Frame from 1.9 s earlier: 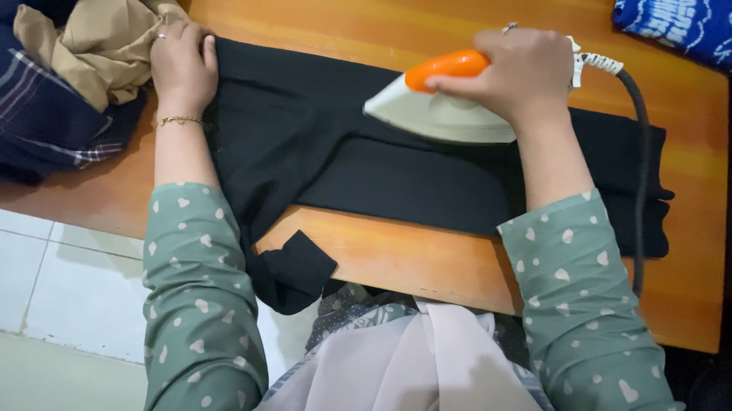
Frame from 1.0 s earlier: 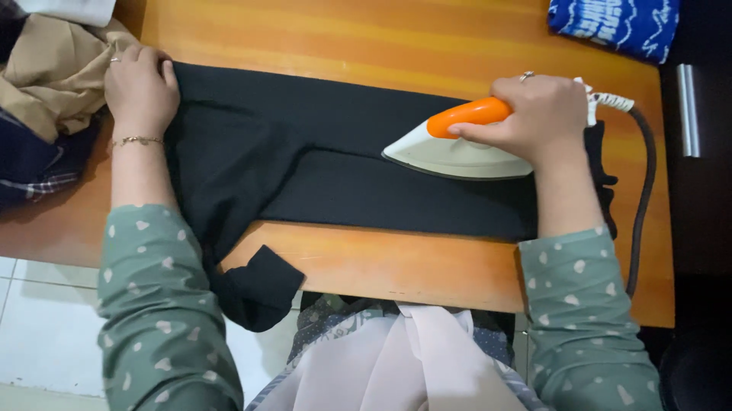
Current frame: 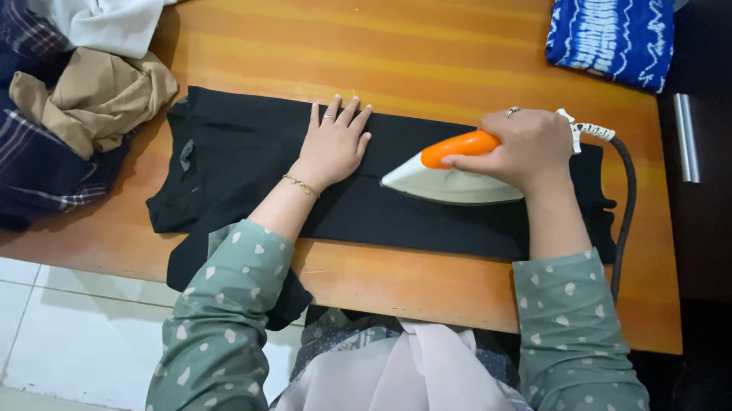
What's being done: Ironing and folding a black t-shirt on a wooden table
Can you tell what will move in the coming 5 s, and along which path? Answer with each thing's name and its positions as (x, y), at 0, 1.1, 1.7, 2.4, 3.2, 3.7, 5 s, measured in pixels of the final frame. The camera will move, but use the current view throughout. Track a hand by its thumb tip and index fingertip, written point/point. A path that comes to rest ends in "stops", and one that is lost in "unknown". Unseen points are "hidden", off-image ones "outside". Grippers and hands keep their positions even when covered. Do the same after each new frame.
right hand: (445, 153)/(492, 140) (438, 150)/(488, 140) (439, 148)/(489, 138) (443, 136)/(496, 135) (443, 158)/(487, 145) (443, 158)/(486, 143) (441, 148)/(491, 139)

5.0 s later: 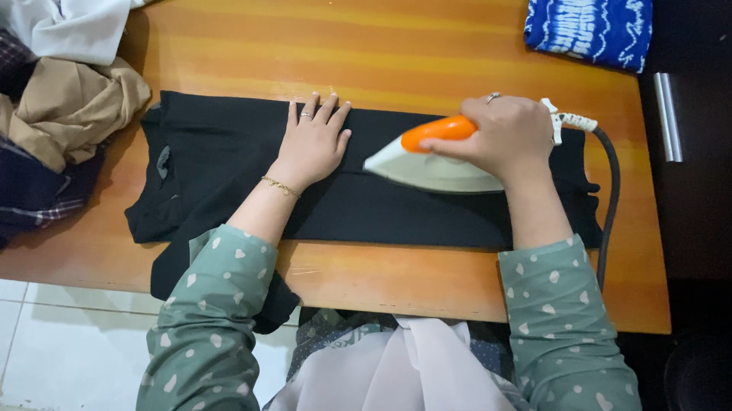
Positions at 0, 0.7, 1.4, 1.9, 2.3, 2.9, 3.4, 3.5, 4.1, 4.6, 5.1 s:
white iron with orange handle: (457, 154) (457, 149) (449, 146) (450, 144) (446, 142) (461, 144) (480, 155) (483, 153) (483, 156) (505, 153) (519, 143)
left hand: (348, 131)/(347, 106) (347, 132)/(347, 106) (348, 133)/(347, 108) (347, 133)/(347, 109) (346, 133)/(347, 109) (344, 133)/(347, 109) (343, 134)/(346, 110) (342, 133)/(346, 110) (367, 145)/(376, 118) (374, 151)/(379, 123) (373, 150)/(378, 123)
right hand: (425, 138)/(475, 126) (423, 135)/(473, 124) (418, 126)/(469, 122) (415, 123)/(466, 119) (411, 126)/(459, 116) (432, 128)/(478, 119) (454, 140)/(499, 126) (459, 135)/(505, 125) (459, 139)/(506, 124) (476, 139)/(533, 132) (521, 116)/(556, 113)

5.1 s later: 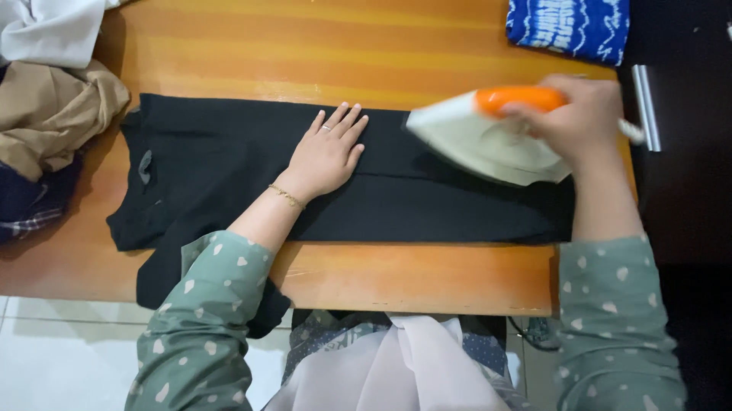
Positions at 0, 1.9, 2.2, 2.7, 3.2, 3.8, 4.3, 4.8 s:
white iron with orange handle: (506, 135) (348, 76) (237, 97) (231, 102) (230, 99) (232, 97) (230, 94) (247, 88)
left hand: (360, 146)/(365, 118) (159, 131)/(149, 142) (160, 135)/(149, 143) (151, 132)/(147, 141) (142, 135)/(142, 140) stops
right hand: (506, 108)/(541, 104) (293, 71)/(339, 19) (184, 84)/(245, 61) (171, 84)/(222, 61) (174, 82)/(225, 63) (174, 83)/(228, 58) (163, 75)/(218, 54) (191, 58)/(241, 44)

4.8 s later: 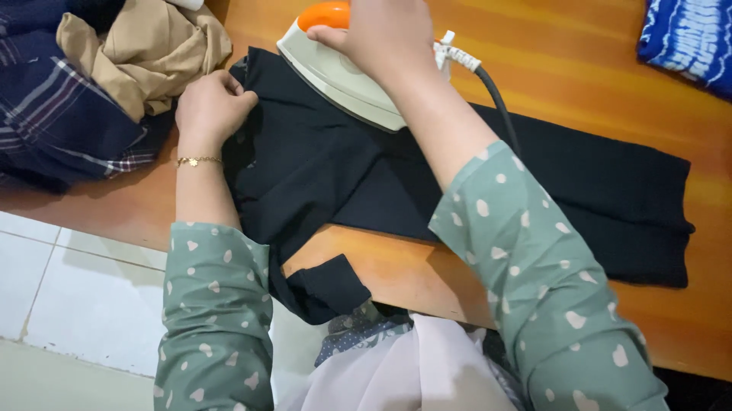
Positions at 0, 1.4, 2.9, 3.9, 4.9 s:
white iron with orange handle: (357, 69) (385, 96) (450, 108) (481, 135) (500, 141)
left hand: (245, 100)/(243, 103) (271, 86)/(289, 62) (273, 84)/(289, 64) (269, 86)/(287, 64) (265, 85)/(283, 64)
right hand: (312, 31)/(363, 23) (334, 78)/(387, 62) (405, 82)/(459, 81) (439, 118)/(498, 111) (456, 132)/(518, 116)

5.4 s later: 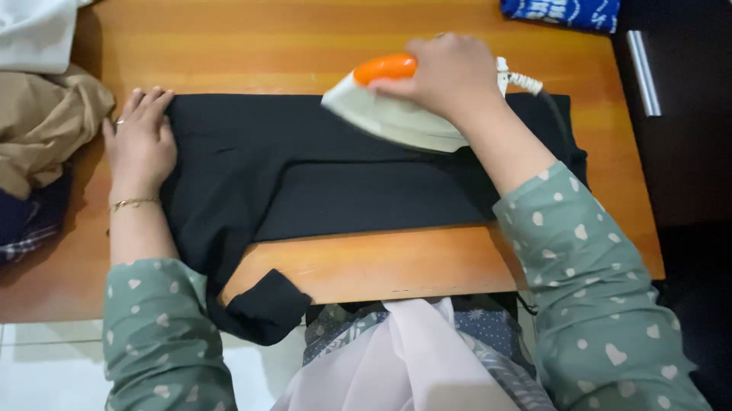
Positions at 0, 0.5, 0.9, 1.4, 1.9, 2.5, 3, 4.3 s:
white iron with orange handle: (412, 103) (450, 101) (458, 98) (510, 99) (555, 74) (653, 140) (638, 149) (638, 149)
left hand: (162, 124)/(172, 95) (158, 122)/(171, 93) (157, 121)/(170, 93) (156, 119)/(169, 93) (153, 122)/(165, 94) (155, 125)/(165, 95) (159, 116)/(169, 89) (154, 105)/(170, 104)
right hand: (372, 89)/(427, 77) (410, 88)/(465, 80) (413, 89)/(467, 76) (467, 87)/(523, 76) (534, 33)/(588, 33) (668, 92)/(685, 80) (501, 106)/(517, 72) (295, 257)/(293, 231)

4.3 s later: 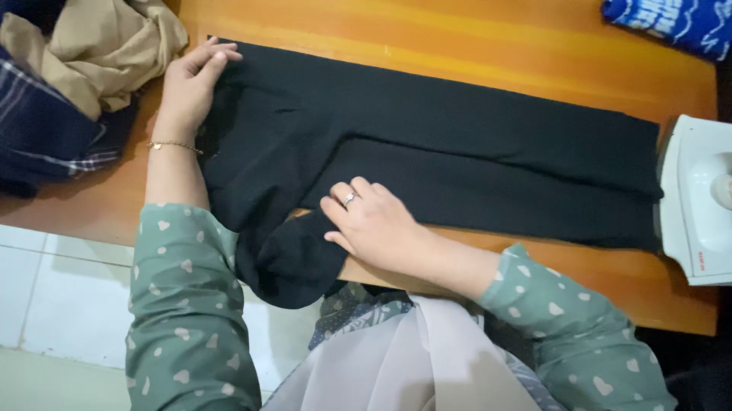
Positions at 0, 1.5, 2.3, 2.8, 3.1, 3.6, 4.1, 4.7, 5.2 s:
left hand: (224, 57)/(238, 59) (218, 76)/(237, 76) (233, 50)/(229, 53) (225, 47)/(212, 57) (244, 50)/(231, 44) (313, 154)/(361, 109) (362, 150)/(373, 116) (312, 85)/(294, 54) (341, 102)/(333, 60)
right hand: (329, 235)/(333, 210) (701, 136)/(712, 128) (626, 186)/(611, 153) outside (629, 146)/(638, 147) (640, 131)/(645, 137) (637, 126)/(665, 109) (536, 143)/(559, 105) outside

